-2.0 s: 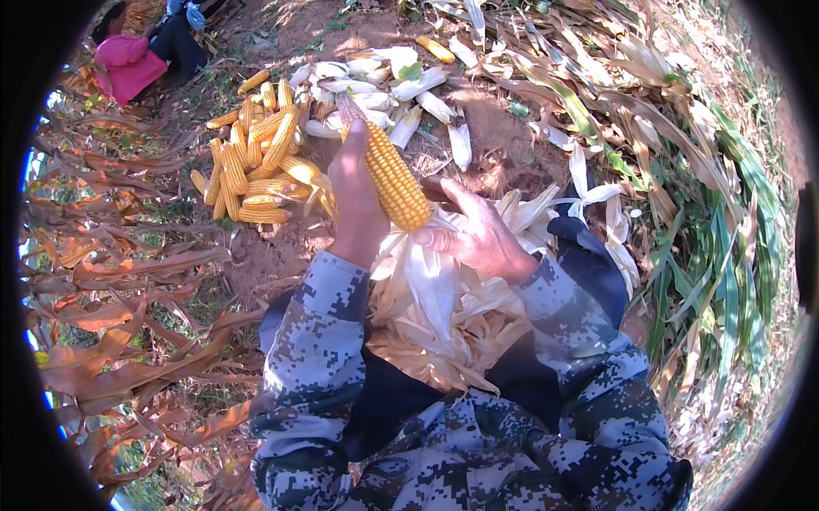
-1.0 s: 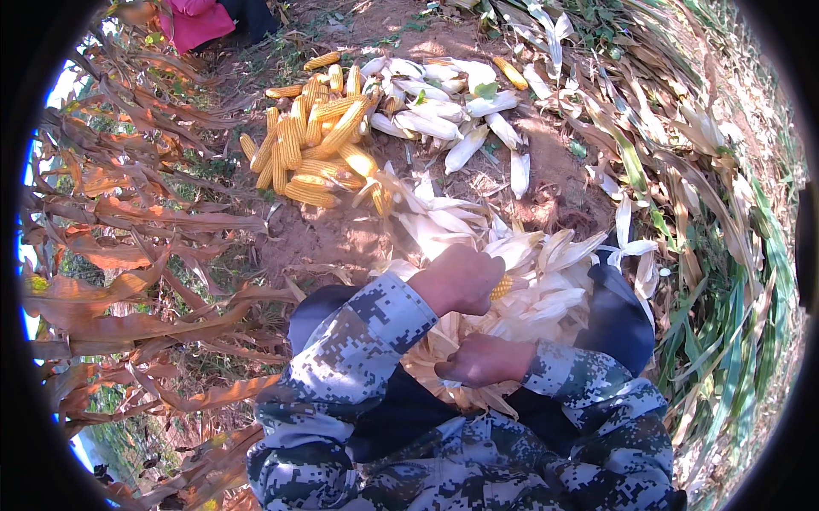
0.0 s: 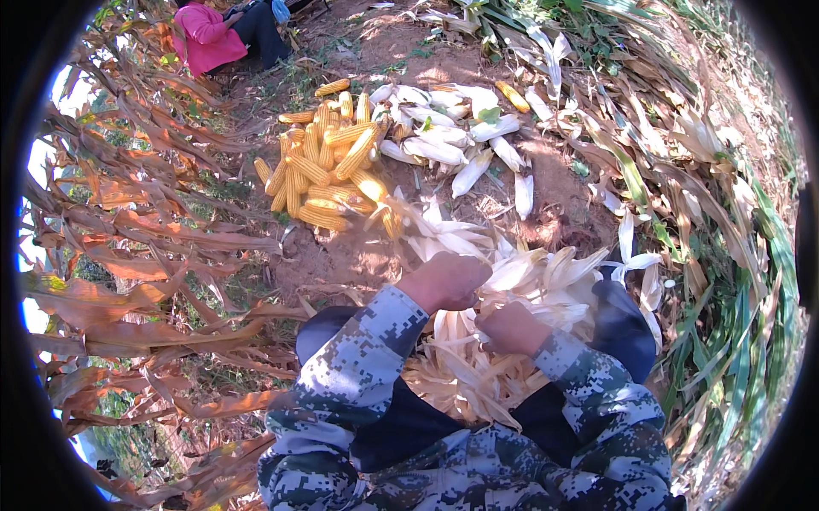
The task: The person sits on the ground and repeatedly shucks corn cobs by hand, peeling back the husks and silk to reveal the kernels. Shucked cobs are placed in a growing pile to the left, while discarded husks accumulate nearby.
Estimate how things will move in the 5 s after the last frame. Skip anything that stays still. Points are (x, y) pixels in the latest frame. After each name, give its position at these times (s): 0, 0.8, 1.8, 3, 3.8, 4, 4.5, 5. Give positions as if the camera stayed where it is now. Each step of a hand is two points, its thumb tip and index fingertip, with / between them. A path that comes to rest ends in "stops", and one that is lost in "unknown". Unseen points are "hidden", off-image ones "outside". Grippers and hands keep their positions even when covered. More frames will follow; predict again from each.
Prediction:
ear of corn: (523, 194) (523, 194) (523, 194) (524, 196) (493, 196) (467, 183) (482, 189) (546, 216)
left hand: (474, 301)/(477, 280) (488, 325)/(491, 315) (492, 343)/(497, 323) (482, 297)/(486, 281) (467, 271)/(456, 227) (477, 223)/(448, 190) (498, 204)/(475, 175) (556, 245)/(536, 207)
right hand: (487, 346)/(489, 329) (474, 344)/(473, 321) (498, 244)/(498, 243) (517, 213)/(531, 213) (483, 236)/(480, 223) (457, 256)/(458, 223) (516, 234)/(514, 213) (575, 183)/(560, 176)

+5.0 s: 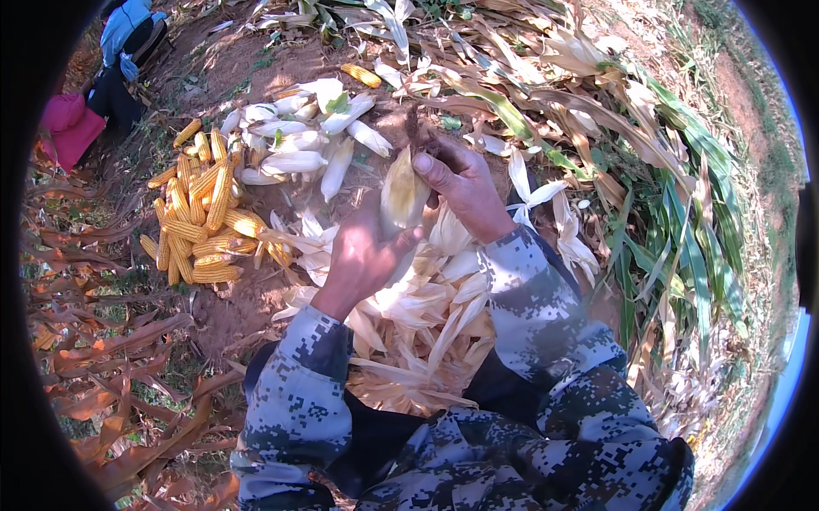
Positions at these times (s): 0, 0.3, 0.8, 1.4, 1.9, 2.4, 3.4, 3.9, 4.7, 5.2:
ear of corn: (402, 204) (413, 202) (422, 195) (332, 202) (387, 209) (411, 222) (399, 227) (321, 229) (347, 204) (387, 209)
pale corn husk bunch: hidden hidden hidden hidden hidden hidden hidden (350, 302) (388, 302) (385, 295)
left hand: (426, 230)/(393, 194) (415, 239)/(392, 199) (447, 226)/(416, 196) (307, 158)/(325, 158) (392, 182)/(387, 182) (418, 202)/(420, 196) (405, 208)/(401, 185) (280, 155)/(294, 171) (304, 161)/(320, 167) (357, 186)/(361, 182)
right hand: (418, 159)/(406, 153) (437, 158)/(419, 167) (468, 146)/(456, 151) (496, 149)/(478, 155) (460, 164)/(451, 153) (443, 157)/(435, 160) (428, 200)/(415, 231) (369, 348)/(372, 336) (378, 230)/(377, 226) (381, 235)/(364, 224)

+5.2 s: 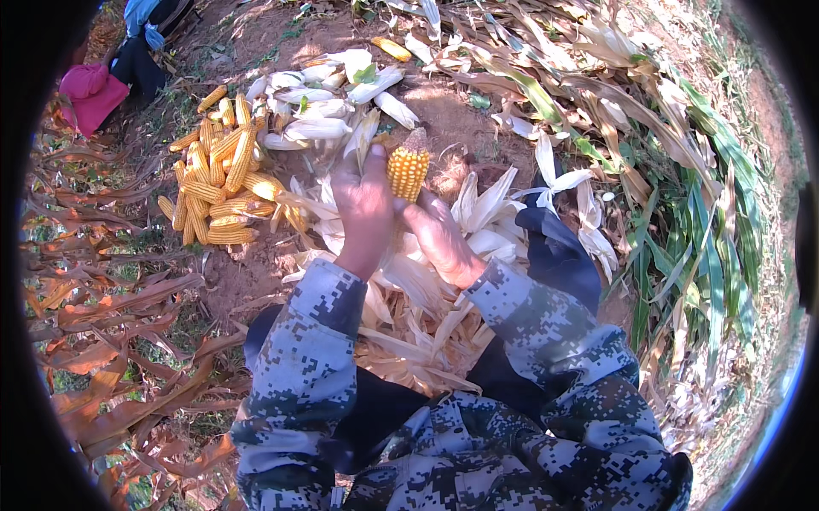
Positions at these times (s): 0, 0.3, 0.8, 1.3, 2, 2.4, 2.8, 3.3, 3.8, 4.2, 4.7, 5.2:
ear of corn: (407, 175) (418, 180) (463, 174) (479, 172) (467, 189) (439, 215) (512, 159) (355, 190) (173, 169) stops
ear of corn: (316, 129) (316, 129) (316, 129) (316, 129) (316, 129) (316, 129) (316, 129) (316, 129) (316, 129) (316, 129) (314, 131) (327, 169)
pale corn husk bunch: (397, 262) (400, 253) (403, 243) (418, 231) (433, 300) (438, 313) (464, 380) (427, 343) hidden hidden hidden hidden
left hand: (377, 147)/(382, 145) (381, 154)/(388, 152) (344, 159)/(374, 171) (456, 247)/(414, 193) (460, 266)/(450, 233) (462, 279)/(456, 262) (514, 365)/(521, 321) (460, 369)/(457, 356) (437, 344)/(434, 329) (426, 322)/(422, 309) (405, 297)/(401, 273) (337, 236)/(330, 206)
right hand: (398, 198)/(382, 188) (406, 194)/(391, 185) (480, 131)/(457, 146) (504, 130)/(476, 139) (469, 155)/(454, 160) (403, 250)/(406, 211) (544, 114)/(522, 117) (342, 176)/(343, 181) (295, 185)/(299, 185) (348, 144)/(364, 121) (342, 147)/(346, 127) (357, 183)/(359, 189)

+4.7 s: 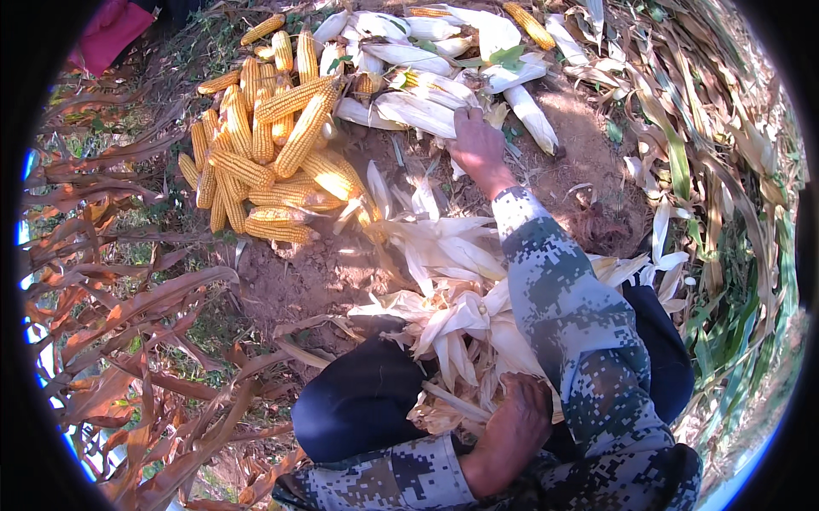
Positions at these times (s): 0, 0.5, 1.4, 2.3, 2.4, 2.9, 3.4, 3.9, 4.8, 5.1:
ear of corn: (420, 115) (445, 195) (624, 416) (612, 410) (609, 408) (615, 397) (617, 402) (524, 394) (605, 385) (617, 379)
pale corn husk bunch: hidden hidden hidden hidden hidden hidden (590, 407) (507, 434) (541, 398) (549, 396)
left hand: (529, 412)/(527, 380) (499, 382)/(497, 338) (590, 386)/(584, 338) (567, 395)/(590, 342) (571, 399)/(586, 341) (619, 415)/(604, 344) (636, 385)/(620, 326) (500, 347)/(508, 297) (571, 339)/(557, 307) (595, 328)/(583, 291)
right hand: (451, 144)/(460, 117) (479, 221)/(472, 219) (661, 418)/(626, 337) (657, 352)/(629, 335) (658, 337)/(627, 328) (663, 288)/(642, 297) (681, 317)/(656, 326) (577, 415)/(553, 409) (633, 434)/(611, 322) (611, 375)/(611, 342)

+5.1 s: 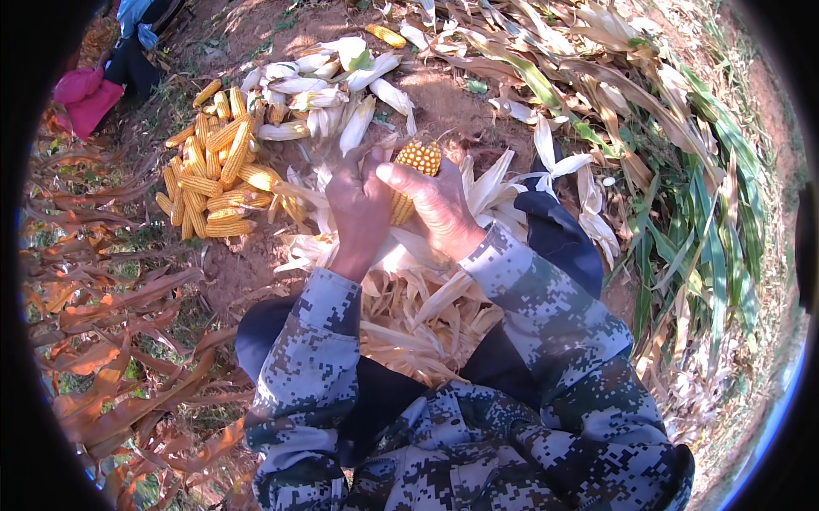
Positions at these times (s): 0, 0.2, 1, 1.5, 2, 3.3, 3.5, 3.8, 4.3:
ear of corn: (411, 179) (414, 170) (451, 171) (404, 184) (406, 184) (325, 183) (332, 198) (345, 207) (384, 263)
pale corn husk bunch: (397, 245) (380, 222) (411, 243) (423, 248) (435, 254) (389, 300) (413, 320) (417, 337) (459, 330)
left hand: (380, 155)/(373, 144) (315, 130)/(333, 142) (379, 200)/(346, 172) (416, 205)/(378, 171) (413, 195)/(411, 170) (321, 158)/(322, 160) (314, 176)/(327, 170) (345, 177)/(343, 183) (412, 279)/(400, 239)
right hand: (389, 168)/(386, 152) (422, 148)/(414, 136) (427, 131)/(438, 132) (425, 136)/(398, 148) (444, 139)/(423, 141) (368, 256)/(368, 201) (363, 290)/(356, 240) (371, 297)/(369, 268) (413, 279)/(399, 270)

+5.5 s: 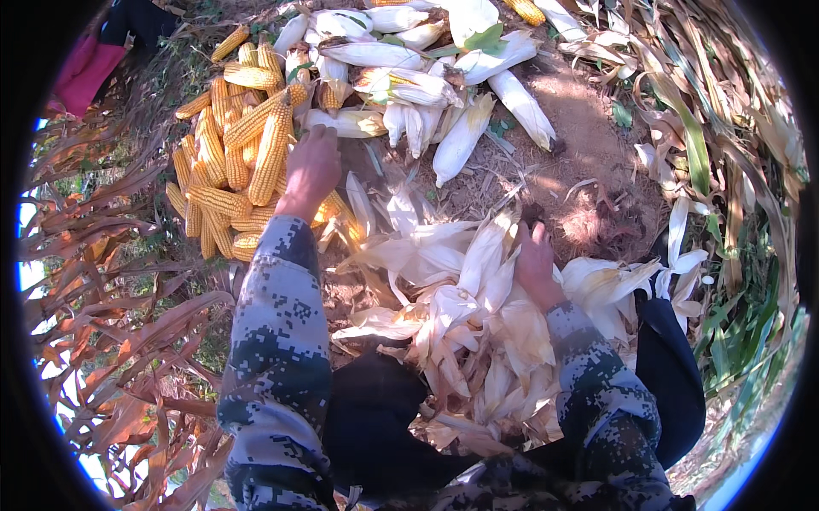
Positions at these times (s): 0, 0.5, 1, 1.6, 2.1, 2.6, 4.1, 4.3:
corn ear in pale husk: (346, 123) (357, 127) (356, 135) (400, 186) (494, 168) stops
corn ear in pale husk: (298, 74) (298, 74) (298, 74) (298, 74) (298, 74) (296, 86) (306, 92) (303, 89)
left hand: (334, 151)/(330, 138) (334, 130)/(337, 108) (337, 136)/(340, 118) (382, 220)/(376, 191) (329, 98)/(321, 98) (307, 94)/(296, 82) (310, 78)/(294, 79) (286, 67)/(275, 65)

